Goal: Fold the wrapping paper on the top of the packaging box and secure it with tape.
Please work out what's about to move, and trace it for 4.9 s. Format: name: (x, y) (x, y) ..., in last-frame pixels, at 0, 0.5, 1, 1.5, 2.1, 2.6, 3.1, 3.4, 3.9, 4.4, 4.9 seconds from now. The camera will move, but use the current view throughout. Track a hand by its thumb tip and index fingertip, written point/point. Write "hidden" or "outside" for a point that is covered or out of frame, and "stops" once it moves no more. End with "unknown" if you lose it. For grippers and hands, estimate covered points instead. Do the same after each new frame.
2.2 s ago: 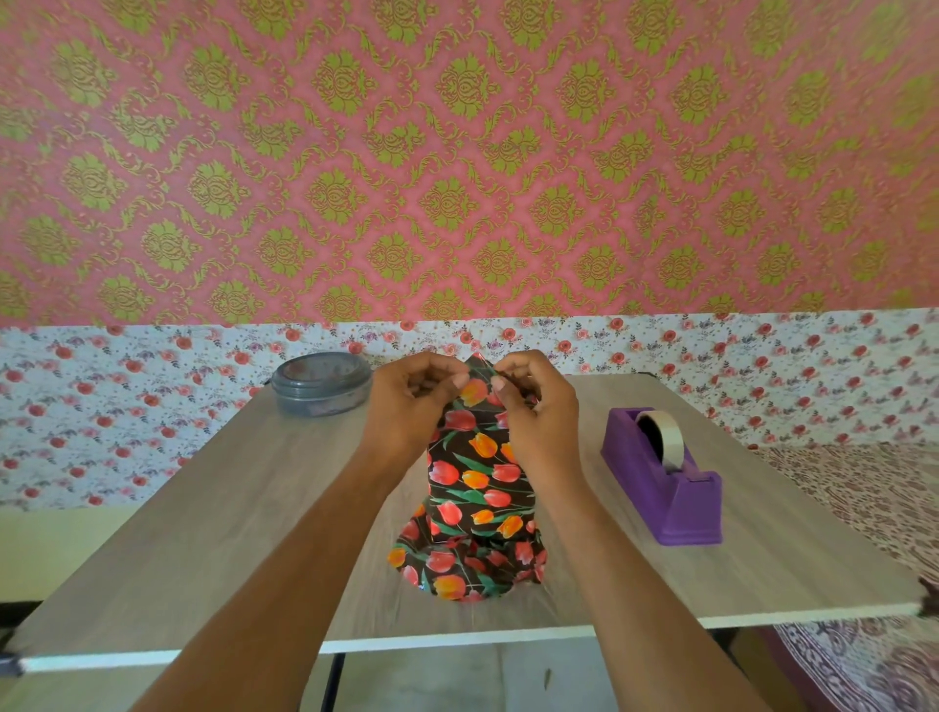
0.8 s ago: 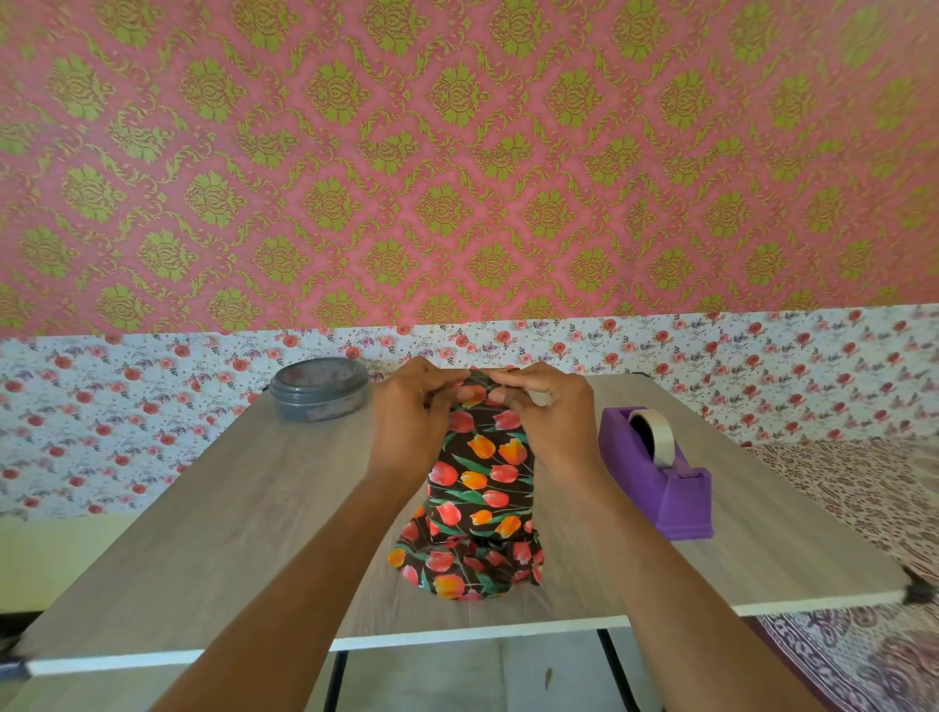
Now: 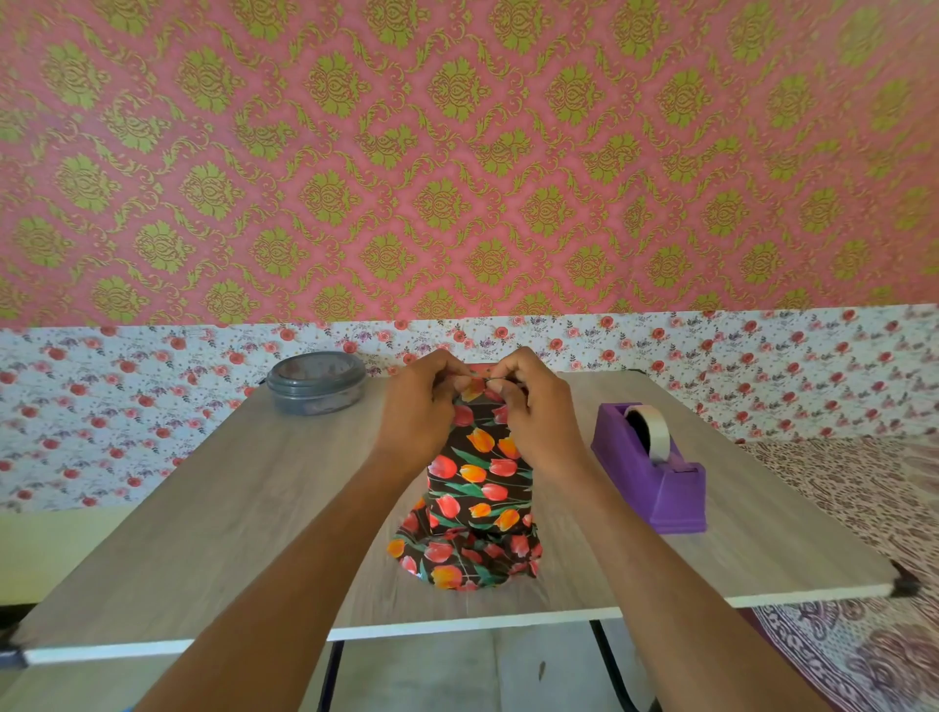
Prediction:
strip of clear tape: hidden hidden hidden hidden hidden hidden (679, 450) (679, 459) (683, 498) (597, 430) (486, 370)
left hand: (449, 378)/(464, 386) (465, 379)/(463, 379) (454, 385)/(456, 389) (457, 401)/(467, 391) (436, 420)/(469, 391) (461, 455)/(483, 388) (473, 466)/(487, 388) (474, 469)/(486, 389) (479, 470)/(482, 392) (459, 478)/(482, 394) (450, 467)/(462, 401)
right hand: (501, 382)/(495, 384) (485, 378)/(492, 375) (499, 384)/(497, 392) (503, 405)/(499, 387) (576, 416)/(582, 401) (645, 450)/(680, 479) (673, 442)/(683, 460) (678, 461)/(687, 452) (685, 505)/(697, 504) (597, 436)/(594, 420) (481, 373)/(506, 358)

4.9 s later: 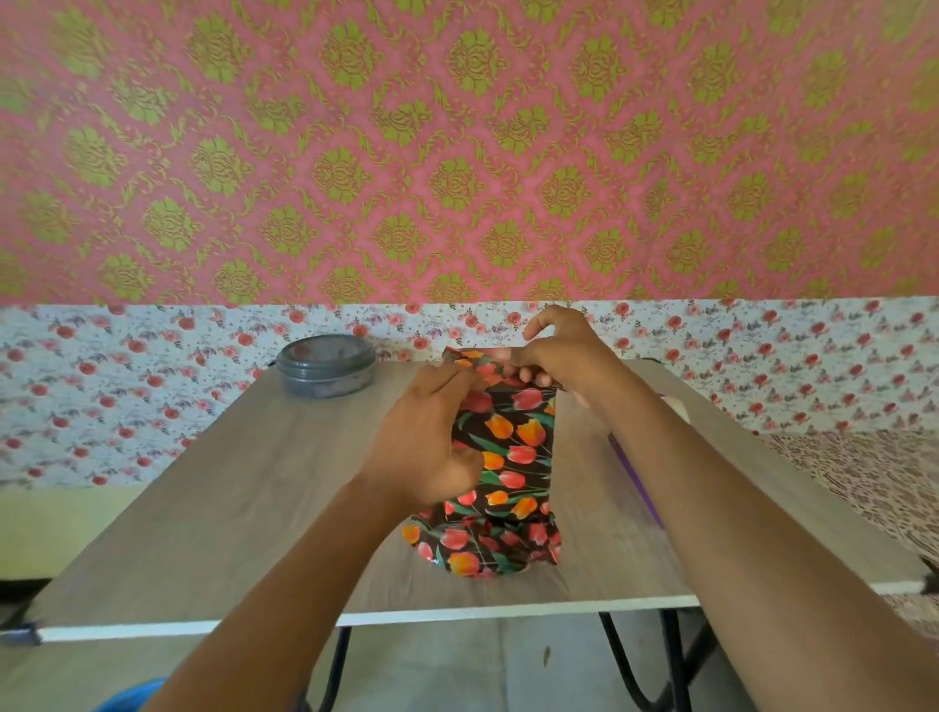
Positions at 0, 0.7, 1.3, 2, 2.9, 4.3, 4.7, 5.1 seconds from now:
strip of clear tape: (506, 354) (501, 371) (519, 371) hidden hidden hidden hidden hidden
strip of clear tape: hidden hidden hidden hidden (694, 426) (531, 339) (478, 355) (471, 377)
left hand: (471, 453)/(483, 385) (468, 439)/(478, 399) (501, 441)/(484, 402) (541, 425)/(538, 379) (690, 487)/(670, 462) (467, 399)/(460, 373) (450, 386)/(458, 372) (452, 386)/(453, 373)
right hand: (502, 357)/(527, 341) (505, 375)/(516, 376) (531, 383)/(537, 381) (681, 413)/(674, 400) (696, 415)/(679, 428) (536, 351)/(531, 325) (486, 366)/(498, 321) (479, 377)/(490, 372)

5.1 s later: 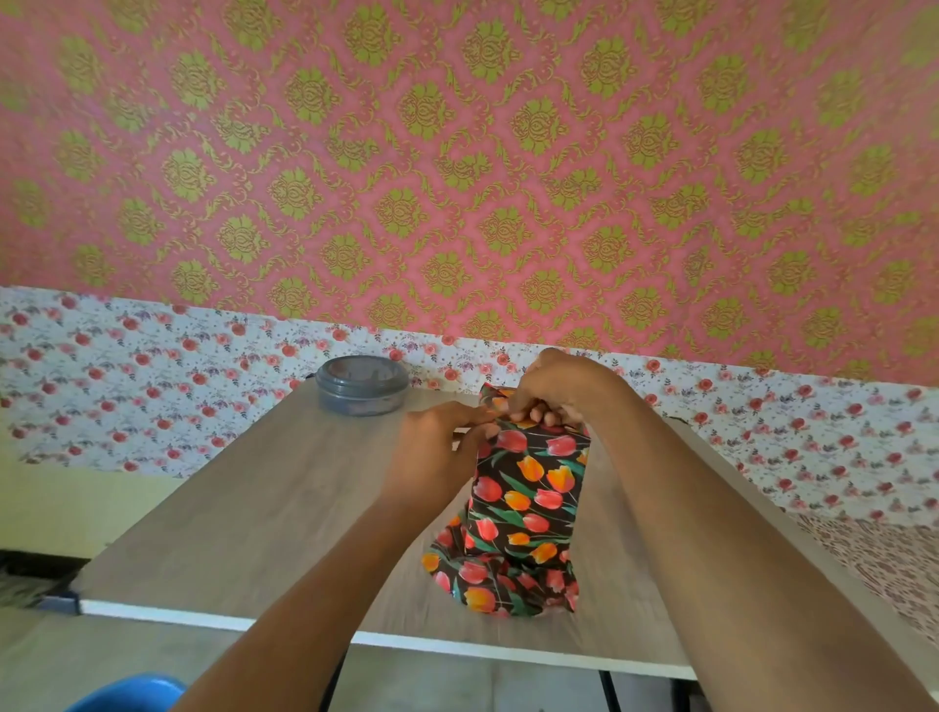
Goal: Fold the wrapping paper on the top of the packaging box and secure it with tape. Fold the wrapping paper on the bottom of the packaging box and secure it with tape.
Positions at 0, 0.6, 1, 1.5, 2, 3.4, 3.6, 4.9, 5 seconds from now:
box wrapped in tulip-print paper: (522, 496) (520, 493) (521, 495) (518, 494) (510, 490) (510, 477) (505, 474) (515, 481) (514, 480)
strip of clear tape: (506, 415) (518, 412) (528, 415) hidden hidden hidden hidden hidden hidden
left hand: (489, 421)/(491, 409) (484, 416)/(496, 398) (506, 413)/(493, 429) (505, 405)/(492, 425) (571, 457)/(512, 405) (471, 428)/(456, 425) (437, 390)/(429, 357) (541, 445)/(532, 434) (528, 412)/(521, 419)
right hand: (514, 416)/(525, 413) (531, 417)/(556, 419) (522, 415)/(558, 415) (562, 407)/(568, 407) (587, 479)/(568, 447) (562, 434)/(564, 398) (532, 447)/(552, 393) unknown

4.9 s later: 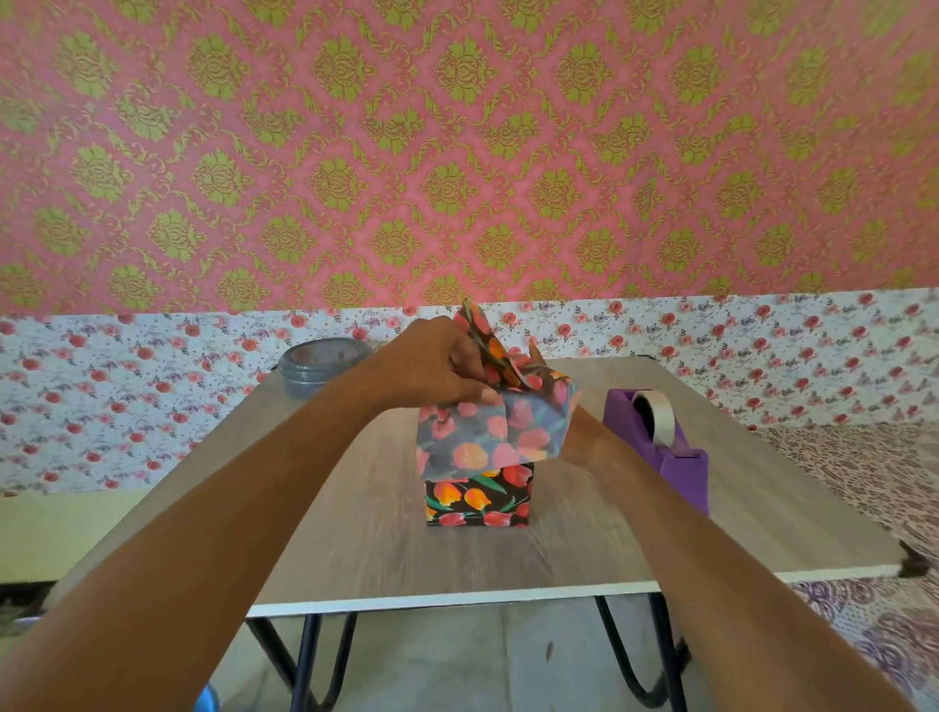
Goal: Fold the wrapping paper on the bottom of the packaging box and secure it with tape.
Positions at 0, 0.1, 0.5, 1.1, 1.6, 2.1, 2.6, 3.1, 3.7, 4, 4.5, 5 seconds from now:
box wrapped in tulip-print paper: (478, 437) (480, 436) (478, 419) (478, 414) (478, 408) (480, 407) (481, 410) (478, 412) (475, 423) (477, 423) stops
left hand: (490, 398)/(481, 389) (475, 368)/(468, 375) (403, 312)/(398, 332) (438, 334)/(443, 325) (370, 228)/(411, 253) (383, 273)/(392, 287) (452, 302)/(457, 324) (477, 330)/(451, 376) (460, 314)/(453, 277) (499, 293)/(512, 329) (464, 308)/(491, 298) (447, 272)/(428, 297)

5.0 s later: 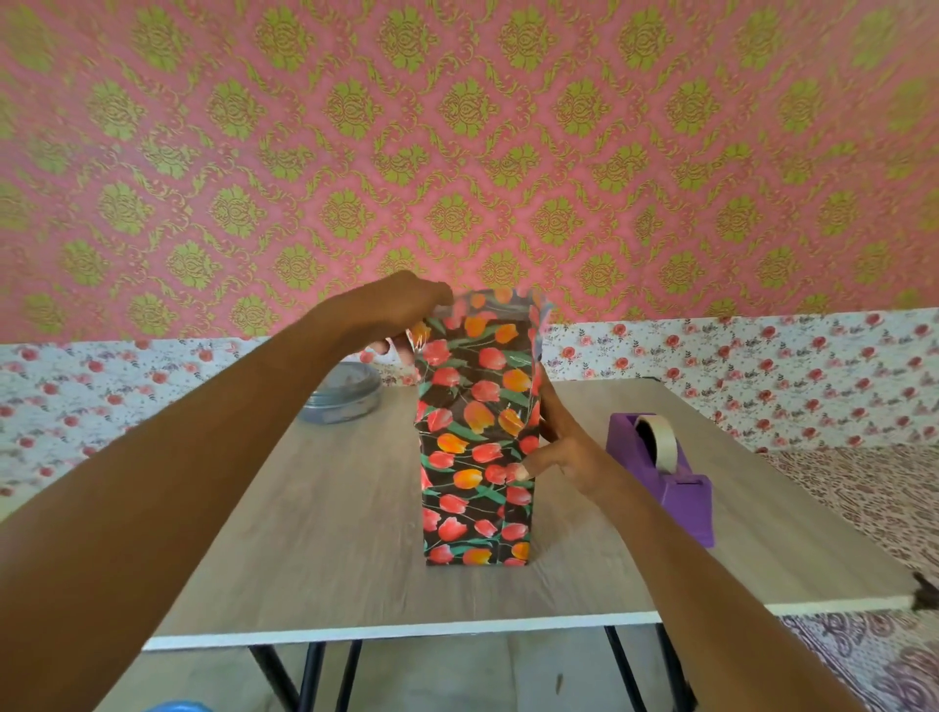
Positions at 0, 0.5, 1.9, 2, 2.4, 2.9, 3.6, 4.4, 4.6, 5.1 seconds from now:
box wrapped in tulip-print paper: (478, 442) (477, 440) (484, 419) (483, 418) (487, 418) (487, 421) stops
left hand: (447, 303)/(430, 327) (503, 336)/(487, 311) (453, 350)/(440, 369) (489, 401)/(465, 393) (479, 355)/(456, 375) (472, 293)/(472, 336) (473, 385)/(474, 372) (461, 379)/(488, 370) (455, 376)/(468, 345) (438, 365)/(456, 353)
right hand: (511, 478)/(518, 368) (510, 474)/(519, 367) (451, 438)/(562, 366) (450, 439)/(564, 369) (450, 438)/(562, 372) (453, 445)/(562, 371) (452, 444)/(568, 371) (456, 441)/(570, 372) (466, 443)/(571, 366) (474, 449)/(569, 364)

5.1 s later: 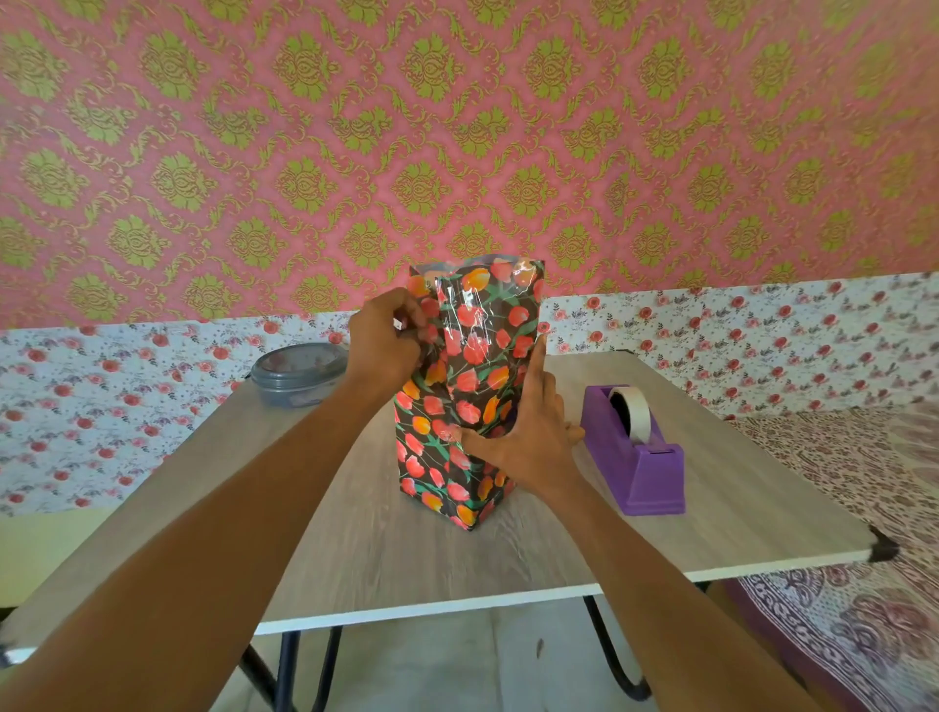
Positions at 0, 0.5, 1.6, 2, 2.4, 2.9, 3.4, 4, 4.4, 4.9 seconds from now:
left hand: (406, 342)/(424, 329) (429, 347)/(417, 318) (425, 347)/(393, 338) (459, 363)/(459, 361) (480, 365)/(479, 380) (488, 356)/(499, 337) (496, 361)/(502, 358) (488, 364)/(479, 376) (474, 368)/(478, 363) (477, 368)/(482, 368)
right hand: (446, 428)/(542, 337) (445, 428)/(544, 338) (442, 431)/(542, 340) (445, 433)/(544, 342) (450, 431)/(545, 340) (452, 429)/(541, 341) (454, 428)/(542, 344) (447, 428)/(547, 344) (601, 423)/(613, 401) (625, 435)/(659, 454)

